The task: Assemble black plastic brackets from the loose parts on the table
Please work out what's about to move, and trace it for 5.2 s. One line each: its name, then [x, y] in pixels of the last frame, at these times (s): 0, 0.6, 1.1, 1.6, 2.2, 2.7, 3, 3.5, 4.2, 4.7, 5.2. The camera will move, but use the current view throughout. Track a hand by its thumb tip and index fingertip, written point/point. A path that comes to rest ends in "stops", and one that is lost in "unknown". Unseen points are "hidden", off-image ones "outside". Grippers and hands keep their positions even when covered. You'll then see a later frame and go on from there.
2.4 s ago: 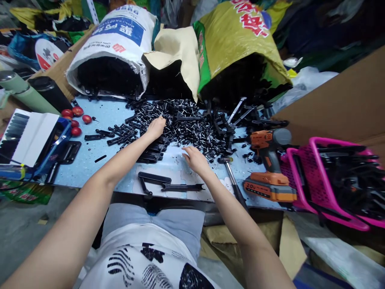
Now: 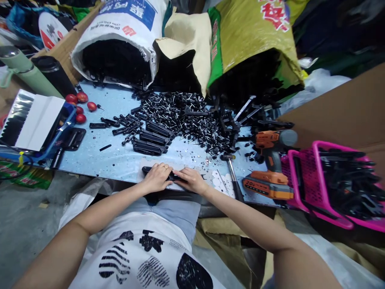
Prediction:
black plastic bracket channel body: [158, 173] [159, 171] [159, 172] [160, 169] [160, 169] [160, 170] [161, 170] [161, 168] [161, 168] [157, 185] [157, 205]
long flat black plastic arm: [179, 178] [189, 179] [189, 179] [189, 179] [189, 179] [189, 179] [189, 179] [189, 179] [181, 175] [179, 193] hidden
left hand: [173, 181]/[173, 169] [151, 181]/[148, 184] [152, 180]/[148, 184] [151, 176]/[148, 180] [169, 176]/[172, 167] [170, 181]/[173, 169] [171, 184]/[173, 169] [168, 181]/[172, 170] [165, 171]/[160, 168] [161, 183]/[152, 182] [160, 219]/[165, 190]
right hand: [177, 180]/[173, 170] [146, 176]/[141, 166] [153, 173]/[143, 165] [155, 177]/[150, 170] [152, 181]/[155, 178] [155, 180]/[155, 177] [155, 181]/[156, 177] [160, 182]/[160, 179] [180, 180]/[190, 178] [181, 204]/[190, 197] [163, 173]/[150, 160]

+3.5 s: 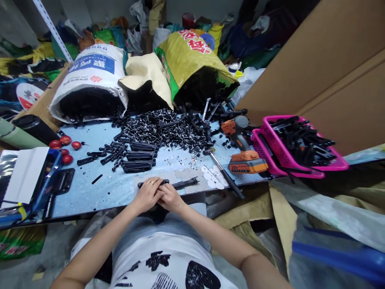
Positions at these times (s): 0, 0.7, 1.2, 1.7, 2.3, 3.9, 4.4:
black plastic bracket channel body: [153, 184] [154, 184] [151, 200] [155, 218] [145, 163] [142, 166] [142, 166]
long flat black plastic arm: [183, 184] [174, 184] [174, 201] hidden hidden hidden hidden
second black plastic bracket channel body: hidden hidden hidden hidden hidden [173, 119] [166, 171]
second short black plastic link: hidden hidden hidden hidden hidden [111, 145] [138, 180]
left hand: [162, 193]/[164, 182] [157, 185]/[153, 184] [154, 196]/[147, 199] [159, 229]/[157, 200] [153, 164]/[145, 152] [111, 147]/[109, 149] [138, 181]/[138, 183]
right hand: [156, 197]/[156, 194] [173, 189]/[183, 184] [176, 208]/[184, 200] [151, 185]/[139, 178] [135, 147]/[132, 142] [169, 111]/[170, 116] [168, 163]/[168, 160]

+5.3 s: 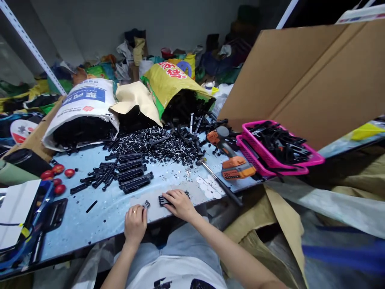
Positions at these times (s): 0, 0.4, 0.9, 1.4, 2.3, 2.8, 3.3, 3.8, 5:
second black plastic bracket channel body: [173, 198] [170, 198] [166, 197] [167, 197] [171, 198] [170, 200] [170, 198] [166, 199] [152, 197]
second short black plastic link: [144, 206] [144, 206] [145, 205] [146, 207] [141, 210] [113, 205] [125, 206] [142, 202] [143, 197]
left hand: [145, 209]/[144, 208] [144, 209]/[144, 209] [143, 209]/[143, 209] [142, 209]/[143, 208] [139, 204]/[141, 204] [111, 201]/[112, 200] [122, 201]/[124, 200] [143, 196]/[141, 194] [145, 196]/[145, 189]
right hand: [166, 204]/[162, 194] [165, 204]/[162, 192] [164, 203]/[160, 191] [163, 202]/[160, 191] [165, 204]/[163, 194] [164, 205]/[162, 195] [167, 185]/[164, 185] [165, 184]/[160, 186] [148, 199]/[145, 187]

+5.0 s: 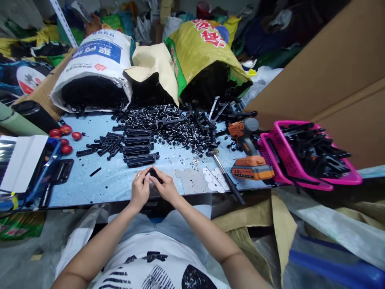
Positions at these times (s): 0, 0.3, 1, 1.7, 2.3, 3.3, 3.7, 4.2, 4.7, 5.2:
second black plastic bracket channel body: [156, 177] [151, 176] [163, 181] [159, 180] [157, 181] [157, 180] [156, 177] [152, 179] [148, 180] [146, 181]
second short black plastic link: [147, 175] [147, 187] [148, 189] stops
second long flat black plastic arm: hidden hidden hidden hidden hidden [175, 121] [173, 117] [178, 144] [175, 185] [171, 183]
left hand: [149, 174]/[150, 167] [144, 181]/[138, 175] [143, 157]/[158, 160] [133, 159]/[147, 161] [126, 160]/[141, 161] [160, 183]/[161, 174] [161, 183]/[163, 175] [156, 180]/[159, 175] [166, 189]/[163, 174] [162, 188]/[159, 175]
right hand: [152, 178]/[151, 165] [162, 174]/[161, 167] [170, 178]/[166, 174] [169, 178]/[166, 173] [169, 178]/[166, 174] [172, 131]/[171, 125] [176, 118]/[174, 119] [179, 150]/[182, 147] [172, 188]/[176, 185] [169, 186]/[172, 184]

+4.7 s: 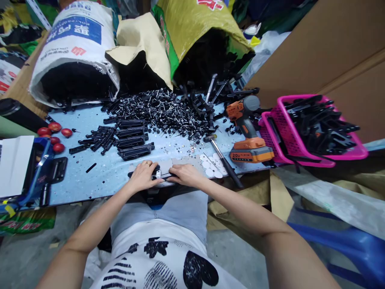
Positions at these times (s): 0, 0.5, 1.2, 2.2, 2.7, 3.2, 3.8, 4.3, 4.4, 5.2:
second black plastic bracket channel body: [144, 172] [143, 174] [154, 171] stops
second long flat black plastic arm: [170, 176] [164, 175] [169, 178] [159, 183] [159, 183] [159, 183] [159, 183] [159, 183] [159, 183] [180, 180]
left hand: [163, 180]/[158, 165] [158, 180]/[154, 167] [159, 134]/[161, 133] [138, 169]/[137, 168] [137, 171]/[140, 164] [137, 171]/[139, 163] [147, 179]/[145, 184] [147, 177]/[144, 181] [146, 177]/[144, 181] [164, 180]/[163, 167]
right hand: [168, 179]/[173, 175] [164, 177]/[168, 174] [175, 171]/[176, 166] [167, 160]/[163, 159] [171, 165]/[168, 168] [166, 168]/[165, 170] [140, 177]/[134, 169] [140, 174]/[135, 168] [140, 175]/[136, 168] [167, 178]/[164, 168]

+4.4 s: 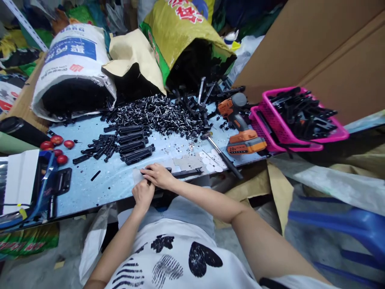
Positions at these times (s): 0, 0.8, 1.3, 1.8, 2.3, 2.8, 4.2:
second black plastic bracket channel body: [157, 172] [156, 173] [152, 186] [167, 213] [137, 164] [141, 173] [141, 173]
second long flat black plastic arm: [186, 173] [184, 174] [172, 188] hidden hidden hidden hidden
left hand: [151, 179]/[149, 184] [168, 180]/[166, 167] [158, 180]/[154, 184] [158, 226]/[167, 194] [156, 167]/[148, 157] [141, 131]/[131, 128] [149, 139]/[140, 134]
right hand: [145, 177]/[141, 171] [171, 178]/[167, 168] [175, 188]/[183, 181] [158, 187]/[153, 179] [203, 152]/[204, 149] [219, 143]/[220, 142] unknown

